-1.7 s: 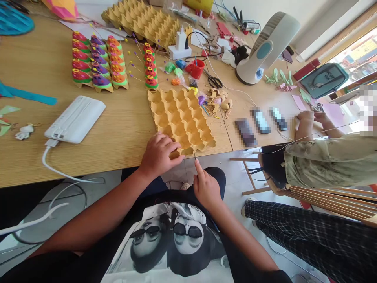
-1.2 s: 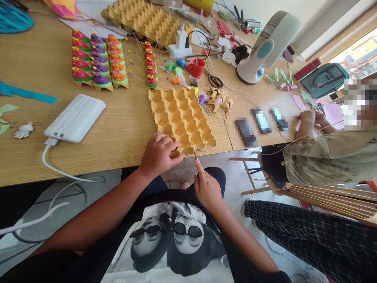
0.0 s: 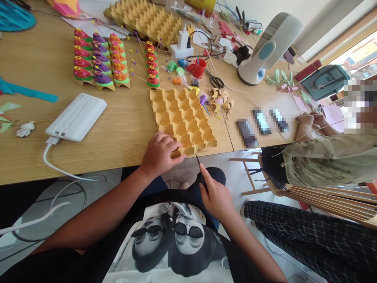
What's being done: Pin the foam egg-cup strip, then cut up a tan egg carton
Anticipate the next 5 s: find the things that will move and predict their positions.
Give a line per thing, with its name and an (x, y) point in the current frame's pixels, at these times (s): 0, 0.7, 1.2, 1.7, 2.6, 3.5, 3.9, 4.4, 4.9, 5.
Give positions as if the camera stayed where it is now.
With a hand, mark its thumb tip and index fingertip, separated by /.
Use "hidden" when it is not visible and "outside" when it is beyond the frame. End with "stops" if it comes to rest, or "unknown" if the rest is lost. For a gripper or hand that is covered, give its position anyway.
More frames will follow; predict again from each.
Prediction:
dark utility knife: (199, 164) (199, 159) (198, 158) (199, 158) (196, 151) (195, 147) stops
right hand: (202, 184)/(200, 164) (201, 178)/(199, 158) (200, 178)/(199, 157) (201, 176)/(200, 154) (202, 174)/(200, 151) (206, 161)/(200, 145) (206, 162)/(200, 145) (205, 162)/(200, 145) (203, 163)/(199, 145) (203, 164)/(199, 146)

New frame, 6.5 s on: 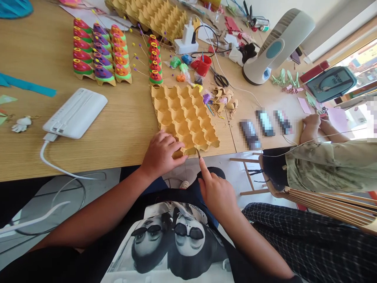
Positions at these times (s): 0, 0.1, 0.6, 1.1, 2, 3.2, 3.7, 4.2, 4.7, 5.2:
dark utility knife: (199, 156) (199, 157) (199, 160) (198, 162) (199, 158) (199, 150) (199, 152) (204, 159) (202, 142) (197, 144)
left hand: (186, 154)/(183, 146) (186, 154)/(183, 146) (186, 154)/(183, 147) (186, 154)/(183, 147) (186, 154)/(183, 147) (187, 154)/(185, 147) (187, 154)/(185, 146) (187, 154)/(183, 147) (186, 155)/(183, 147) (182, 152)/(181, 136)
right hand: (203, 180)/(201, 159) (203, 179)/(201, 159) (200, 180)/(199, 164) (197, 177)/(196, 164) (200, 177)/(200, 158) (210, 158)/(204, 155) (209, 175)/(203, 154) (213, 179)/(207, 158) (205, 158)/(202, 141) (201, 158)/(199, 141)

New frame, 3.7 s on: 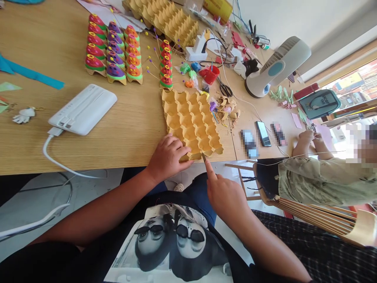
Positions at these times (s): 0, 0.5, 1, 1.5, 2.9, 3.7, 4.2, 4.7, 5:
dark utility knife: (204, 158) (208, 165) (208, 149) (202, 150) (207, 153) (203, 151) stops
left hand: (192, 159)/(190, 151) (191, 159)/(188, 151) (191, 160)/(188, 151) (189, 157)/(189, 141) (188, 144)/(192, 141) stops
right hand: (212, 181)/(207, 160) (215, 185)/(211, 165) (210, 164)/(208, 147) (206, 164)/(204, 147) (209, 169)/(209, 150) (206, 168)/(205, 150) stops

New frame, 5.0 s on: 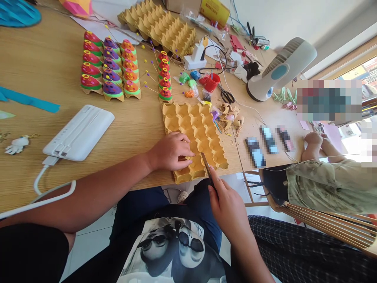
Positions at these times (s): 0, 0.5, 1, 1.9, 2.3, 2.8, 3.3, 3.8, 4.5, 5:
dark utility knife: (207, 168) (207, 168) (205, 163) (208, 168) (205, 165) (205, 166) (206, 165) (207, 162) stops
right hand: (212, 187)/(209, 166) (212, 188)/(210, 167) (210, 184)/(207, 163) (213, 189)/(210, 166) (210, 186)/(207, 165) (209, 186)/(207, 164) (211, 184)/(208, 162) (214, 178)/(209, 158) stops

